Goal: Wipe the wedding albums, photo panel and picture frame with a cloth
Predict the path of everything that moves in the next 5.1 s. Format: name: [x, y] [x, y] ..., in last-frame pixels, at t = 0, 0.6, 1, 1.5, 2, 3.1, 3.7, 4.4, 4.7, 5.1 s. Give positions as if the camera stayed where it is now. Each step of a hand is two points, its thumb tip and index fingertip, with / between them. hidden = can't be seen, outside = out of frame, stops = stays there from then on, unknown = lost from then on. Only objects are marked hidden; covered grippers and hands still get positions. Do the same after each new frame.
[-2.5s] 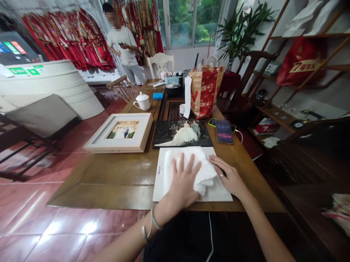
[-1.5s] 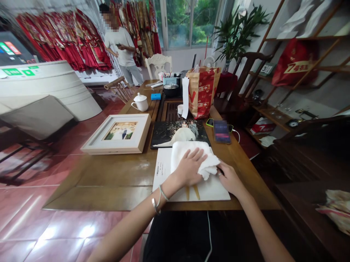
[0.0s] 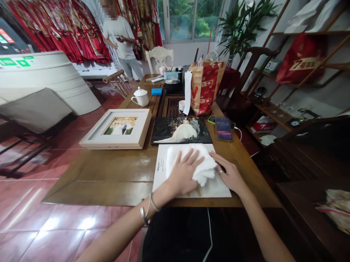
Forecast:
white cleaning cloth: [190, 163] [191, 196] [176, 152] [174, 195] [168, 154] [163, 157] [173, 170] [192, 153] [171, 156] [169, 181]
left hand: [198, 179]/[205, 158] [196, 228]/[212, 191] [185, 164]/[190, 147] [185, 221]/[194, 186] [176, 166]/[176, 146] [171, 169]/[175, 151] [183, 182]/[187, 161] [198, 166]/[202, 151] [178, 169]/[183, 152] [177, 201]/[183, 171]

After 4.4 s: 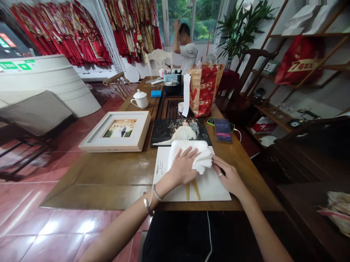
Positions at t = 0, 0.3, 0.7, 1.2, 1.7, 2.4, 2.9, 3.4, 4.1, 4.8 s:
white cleaning cloth: [191, 156] [171, 159] [168, 184] [168, 157] [166, 181] [179, 156] [187, 196] [192, 163] [195, 187] [203, 189]
left hand: [197, 168]/[201, 154] [177, 172]/[182, 154] [177, 205]/[183, 174] [173, 172]/[178, 152] [164, 208]/[178, 172] [188, 171]/[190, 150] [196, 226]/[202, 185] [203, 181]/[203, 157] [205, 214]/[209, 178] [221, 219]/[218, 182]

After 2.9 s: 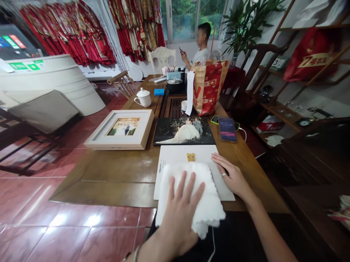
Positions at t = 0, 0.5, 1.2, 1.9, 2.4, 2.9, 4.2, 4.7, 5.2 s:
white cleaning cloth: [190, 195] [195, 162] [198, 186] [205, 189] [199, 165] [197, 172] [173, 158] [175, 184] [175, 154]
left hand: [198, 225]/[204, 184] [206, 180]/[206, 156] [207, 213]/[212, 177] [224, 219]/[221, 182] [212, 182]/[213, 159] [203, 191]/[213, 170] [178, 172]/[186, 152] [180, 210]/[193, 177] [184, 166]/[188, 148]

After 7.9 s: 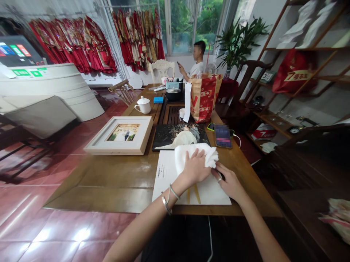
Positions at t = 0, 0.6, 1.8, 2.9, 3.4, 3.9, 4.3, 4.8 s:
white cleaning cloth: [195, 158] [207, 197] [110, 192] stops
white wedding photo panel with stand: [191, 177] [191, 177] [185, 178] [227, 160] [244, 167] [267, 175] [185, 146] [184, 132]
dark wedding photo panel: [181, 137] [181, 137] [181, 137] [179, 137] [182, 137] [181, 156] [187, 181] [190, 177]
left hand: [210, 164]/[210, 153] [229, 236]/[226, 195] [164, 188]/[157, 173] [166, 146]/[164, 142] [167, 137]/[159, 136] [171, 164]/[161, 155] [172, 185]/[154, 166] [167, 131]/[167, 132]
right hand: [213, 171]/[206, 163] [220, 169]/[213, 161] [204, 192]/[206, 172] [235, 190]/[241, 180] unknown

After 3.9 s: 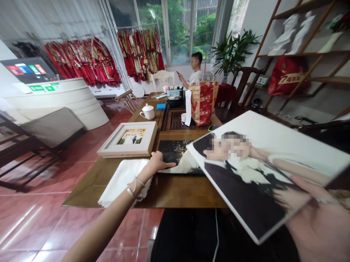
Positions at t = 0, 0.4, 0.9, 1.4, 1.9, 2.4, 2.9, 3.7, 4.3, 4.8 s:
white cleaning cloth: [125, 182] [125, 182] [125, 182] [125, 182] [125, 182] [125, 182] [125, 182] [125, 182] [127, 185] [153, 168]
white wedding photo panel with stand: [262, 166] [188, 145] [187, 134] [187, 134] [185, 137] stops
dark wedding photo panel: [185, 156] [192, 179] [194, 175] stops
left hand: [176, 164]/[166, 156] [178, 183]/[160, 166] [171, 133]/[171, 134] unknown
right hand: [288, 176]/[285, 155] [206, 149]/[200, 140] [186, 139]/[185, 133] [203, 133]/[203, 134] [200, 139]/[201, 139] [196, 143]/[201, 141] [221, 150]/[222, 147] [223, 169]/[220, 162] [222, 171]/[220, 165] [221, 172]/[219, 165]

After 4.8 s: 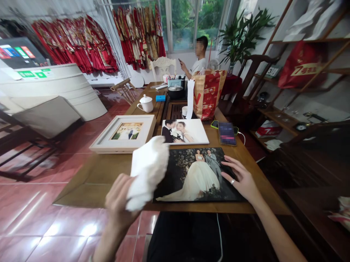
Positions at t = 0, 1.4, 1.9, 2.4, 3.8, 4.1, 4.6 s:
white cleaning cloth: [148, 171] [174, 197] [174, 159] [175, 180] [171, 169] [185, 191] [195, 162]
left hand: [144, 190]/[142, 180] [169, 216]/[184, 186] [172, 173]/[182, 153] [171, 200]/[183, 174] [167, 190]/[180, 163] [177, 226]/[194, 187] [201, 179]/[203, 155]

